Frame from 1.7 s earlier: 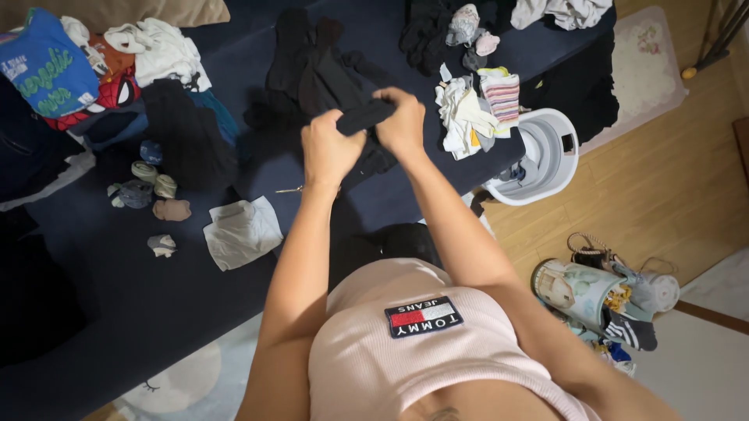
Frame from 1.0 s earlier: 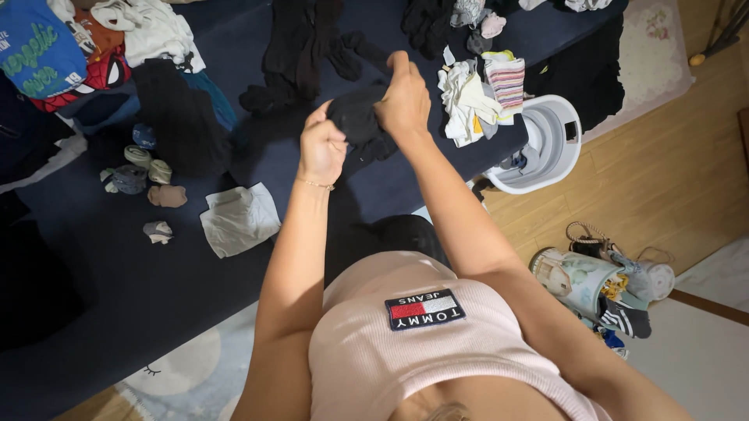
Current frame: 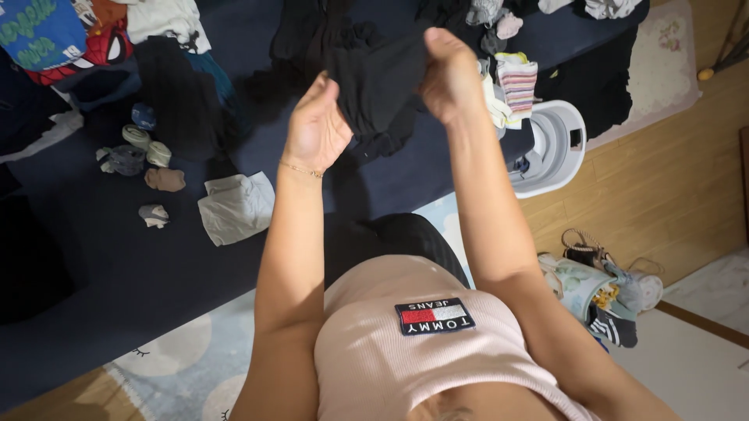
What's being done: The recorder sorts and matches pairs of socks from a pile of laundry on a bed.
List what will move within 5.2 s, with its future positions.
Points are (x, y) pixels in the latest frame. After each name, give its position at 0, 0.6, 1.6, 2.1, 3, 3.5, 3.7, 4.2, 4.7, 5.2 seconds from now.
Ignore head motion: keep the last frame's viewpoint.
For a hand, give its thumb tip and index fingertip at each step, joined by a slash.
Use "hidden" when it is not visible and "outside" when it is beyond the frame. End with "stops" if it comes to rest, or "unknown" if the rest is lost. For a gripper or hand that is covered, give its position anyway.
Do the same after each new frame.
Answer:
black sock with white size print: (377, 82) (415, 82) (351, 61) (350, 32) (351, 64) (380, 64) (378, 76) (373, 73) (371, 101) (368, 59)
left hand: (333, 84)/(349, 62) (298, 98)/(289, 76) (323, 52)/(348, 21) (368, 65)/(366, 58) (317, 61)/(322, 64) (382, 64)/(352, 69) (366, 58)/(360, 58) (339, 37)/(346, 80) (356, 54)/(340, 92) (349, 42)/(347, 61)
right hand: (426, 39)/(426, 47) (543, 9)/(538, 11) (374, 95)/(386, 83) (361, 20)/(379, 3) (435, 26)/outside (389, 63)/(391, 75) (408, 70)/(390, 67) (410, 58)/(387, 70) (385, 83)/(383, 91) (395, 27)/(374, 48)

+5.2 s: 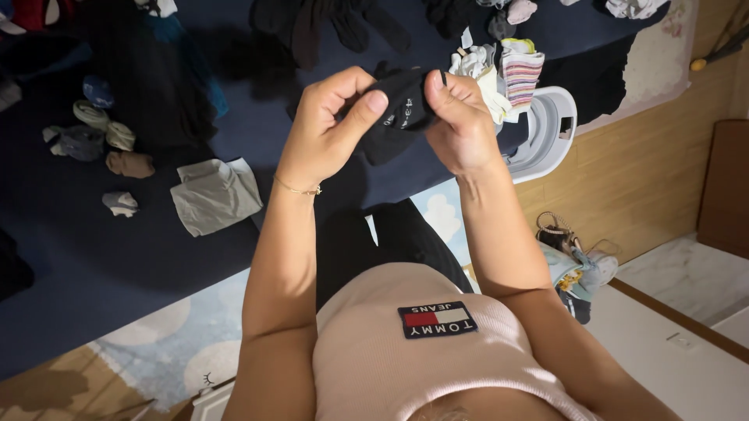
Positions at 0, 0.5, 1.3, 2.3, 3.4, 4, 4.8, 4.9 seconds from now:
black sock with white size print: (400, 111) (367, 121) (314, 98) (315, 86) (368, 71) (352, 98) (307, 100) (307, 100)
left hand: (384, 97)/(376, 110) (343, 125)/(325, 103) (240, 64)/(225, 42) (228, 51)/(223, 14) (233, 168)/(233, 158) (363, 123)/(360, 157) (159, 170)/(152, 169) (198, 136)/(186, 135)
right hand: (436, 77)/(408, 96) (368, 54)/(358, 69) (357, 59)/(349, 56) (354, 22)/(353, 22) outside (381, 187)/(371, 111) (398, 53)/(395, 48) (397, 58)/(394, 56)

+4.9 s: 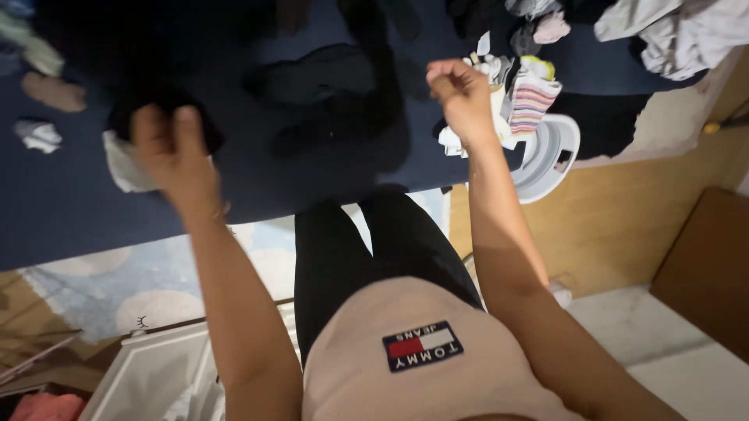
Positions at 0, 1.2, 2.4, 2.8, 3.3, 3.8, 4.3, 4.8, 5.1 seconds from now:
dark brown sock: (293, 14) (357, 7) (322, 18) (233, 63) stops
black sock: outside outside outside outside outside (311, 42) (246, 66) (294, 28) (307, 38)
left hand: (185, 107)/(170, 100) (339, 45)/(332, 43) outside (167, 2)/outside (270, 55)/(262, 45) (306, 12)/(310, 7) (177, 35)/(192, 25) (233, 40)/(209, 15) outside
right hand: (430, 70)/(427, 66) outside outside (339, 78)/(340, 78) outside (300, 72)/(324, 79) (291, 84)/(312, 103) (346, 17)/(354, 3) outside

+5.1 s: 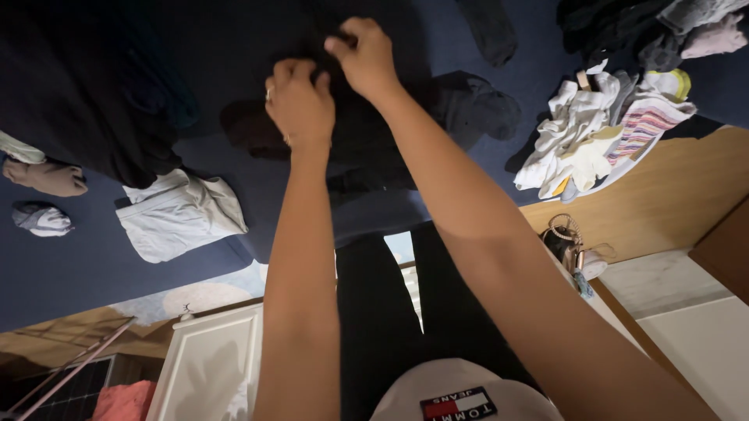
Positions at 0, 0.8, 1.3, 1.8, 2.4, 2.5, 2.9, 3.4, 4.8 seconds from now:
long black sock: (331, 56) (466, 106) (377, 119) outside outside stops
plain black sock: hidden hidden outside outside (409, 93) (417, 119) (441, 242) (506, 357) outside
left hand: (323, 74)/(306, 55) (419, 172)/(418, 154) (316, 109)/(334, 100) outside (383, 104)/(377, 94) (402, 132)/(384, 127) (420, 251)/(423, 238) (495, 364)/(488, 360) outside
right hand: (330, 38)/(344, 20) (496, 95)/(483, 90) (439, 96)/(437, 82) (375, 44)/(385, 17) (431, 67)/(427, 53) (443, 97)/(445, 78) (457, 213)/(471, 205) (524, 332)/(528, 336) outside

